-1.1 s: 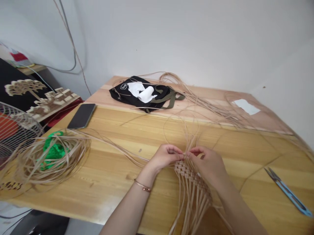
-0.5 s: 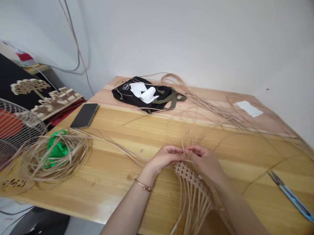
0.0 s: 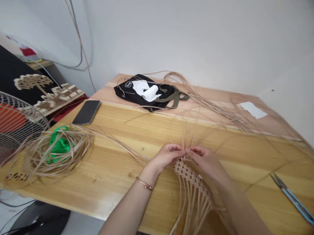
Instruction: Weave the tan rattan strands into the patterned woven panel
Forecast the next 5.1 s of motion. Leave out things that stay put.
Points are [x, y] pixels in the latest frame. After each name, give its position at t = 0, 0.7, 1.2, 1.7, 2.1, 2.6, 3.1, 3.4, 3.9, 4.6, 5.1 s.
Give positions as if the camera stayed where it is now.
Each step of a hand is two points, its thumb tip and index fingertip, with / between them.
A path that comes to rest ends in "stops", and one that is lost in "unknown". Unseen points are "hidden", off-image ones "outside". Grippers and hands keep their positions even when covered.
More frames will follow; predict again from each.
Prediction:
tan woven rattan panel with loose strands: [192, 178] [193, 180] [195, 180] [195, 181] [198, 184] [195, 184] [194, 185] [196, 186] [195, 186] [195, 191] [194, 190]
left hand: [188, 152]/[184, 153] [187, 149]/[183, 152] [185, 149]/[184, 153] [185, 149]/[183, 153] [185, 151]/[183, 154] [184, 153]/[183, 155] [186, 153]/[185, 155] [188, 160]/[187, 157] [182, 157]/[183, 154] [182, 164]/[184, 149] [184, 164]/[185, 146]
right hand: [186, 150]/[186, 153] [184, 153]/[187, 155] [185, 153]/[190, 157] [189, 155]/[189, 160] [196, 163]/[195, 169] [186, 159]/[190, 165] [184, 160]/[187, 165] [186, 162]/[191, 167] [184, 162]/[189, 167] [184, 166]/[187, 168] [186, 163]/[187, 168]

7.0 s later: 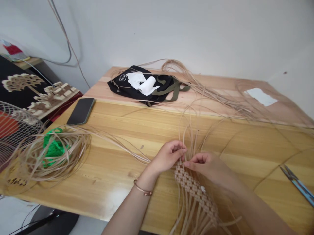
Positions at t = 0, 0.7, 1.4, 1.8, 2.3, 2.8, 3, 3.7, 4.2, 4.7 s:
tan woven rattan panel with loose strands: [197, 191] [194, 192] [193, 191] [193, 194] [193, 195] [194, 196] [194, 196] [193, 191] [196, 196] [200, 200]
left hand: [189, 150]/[186, 151] [182, 145]/[184, 148] [183, 144]/[184, 148] [182, 143]/[183, 148] [190, 155]/[186, 158] [186, 153]/[183, 157] [186, 152]/[182, 157] [182, 147]/[182, 155] [187, 153]/[184, 162] [191, 159]/[189, 164]
right hand: [183, 163]/[190, 169] [185, 163]/[183, 168] [182, 161]/[181, 161] [180, 164]/[179, 168] [181, 165]/[181, 167] [182, 168]/[184, 173] [183, 168]/[186, 179] [186, 165]/[180, 168] [188, 170]/[185, 172] [192, 172]/[191, 177]

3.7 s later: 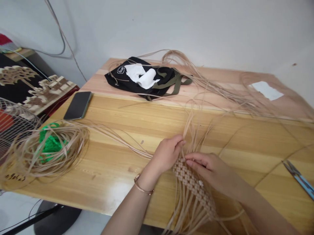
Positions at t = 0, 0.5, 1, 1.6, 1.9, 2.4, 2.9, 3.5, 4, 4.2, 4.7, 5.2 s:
tan woven rattan panel with loose strands: [195, 187] [198, 191] [202, 195] [201, 196] [201, 196] [202, 199] [200, 198] [204, 201] [204, 202] [204, 201] [209, 208] [206, 209]
left hand: [184, 142]/[183, 150] [189, 149]/[185, 157] [193, 155]/[190, 160] [193, 154]/[188, 160] [194, 154]/[189, 160] [194, 156]/[190, 161] [194, 159]/[189, 165] [201, 162]/[199, 166] [195, 159]/[195, 157] [193, 164]/[184, 166] [195, 175]/[187, 173] [193, 179]/[189, 174]
right hand: [188, 161]/[181, 164] [190, 166]/[186, 168] [194, 167]/[193, 172] [189, 168]/[191, 174] [189, 167]/[188, 172] [187, 172]/[191, 175] [186, 170]/[191, 172] [189, 168]/[187, 169] [188, 165]/[190, 167] [188, 165]/[192, 168] [189, 165]/[190, 168] [186, 166]/[186, 169]

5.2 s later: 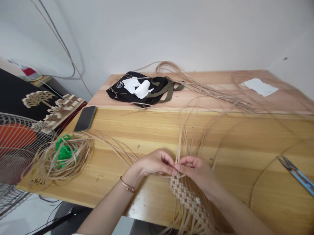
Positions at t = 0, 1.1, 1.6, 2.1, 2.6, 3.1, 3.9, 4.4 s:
tan woven rattan panel with loose strands: [191, 203] [190, 202] [187, 199] [186, 198] [185, 199] [186, 198] [182, 194] [189, 177]
left hand: [179, 176]/[178, 172] [179, 173]/[177, 172] [177, 169]/[178, 170] [177, 168]/[178, 168] [178, 167]/[177, 169] [178, 166]/[178, 169] [175, 164]/[173, 163] [178, 169]/[177, 151]
right hand: [175, 165]/[176, 168] [177, 165]/[180, 170] [179, 173]/[179, 177] [176, 172]/[178, 175] [177, 171]/[177, 177] [178, 172]/[180, 181] [198, 169]/[200, 181] unknown

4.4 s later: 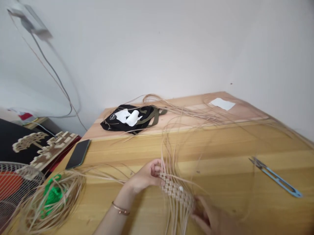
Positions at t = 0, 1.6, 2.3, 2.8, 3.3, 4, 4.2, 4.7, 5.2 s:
tan woven rattan panel with loose strands: [177, 192] [168, 179] [153, 171] [161, 176] [164, 176] [165, 175] [166, 176] [168, 179] [170, 183]
left hand: [166, 187]/[165, 169] [163, 158]/[165, 161] [157, 152]/[159, 155] [158, 161]/[156, 158] [158, 161]/[157, 159] [161, 160]/[162, 162] [161, 160]/[163, 166] [158, 165]/[161, 170] [157, 169]/[165, 168]

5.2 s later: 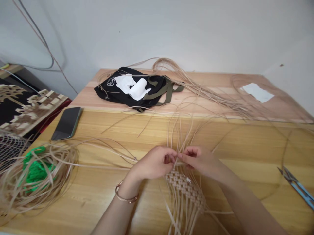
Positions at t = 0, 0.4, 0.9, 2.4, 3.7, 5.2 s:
tan woven rattan panel with loose strands: [185, 186] [183, 194] [183, 197] [174, 167] [174, 177] [174, 176]
left hand: [170, 165]/[179, 164] [169, 170]/[178, 172] [177, 181]/[177, 157] [170, 151]/[171, 151] [169, 163]/[171, 160] [171, 162]/[171, 159]
right hand: [178, 156]/[185, 163] [178, 161]/[183, 167] [186, 155]/[176, 150] [204, 197]/[184, 187] [193, 158]/[182, 158] [171, 165]/[173, 167]

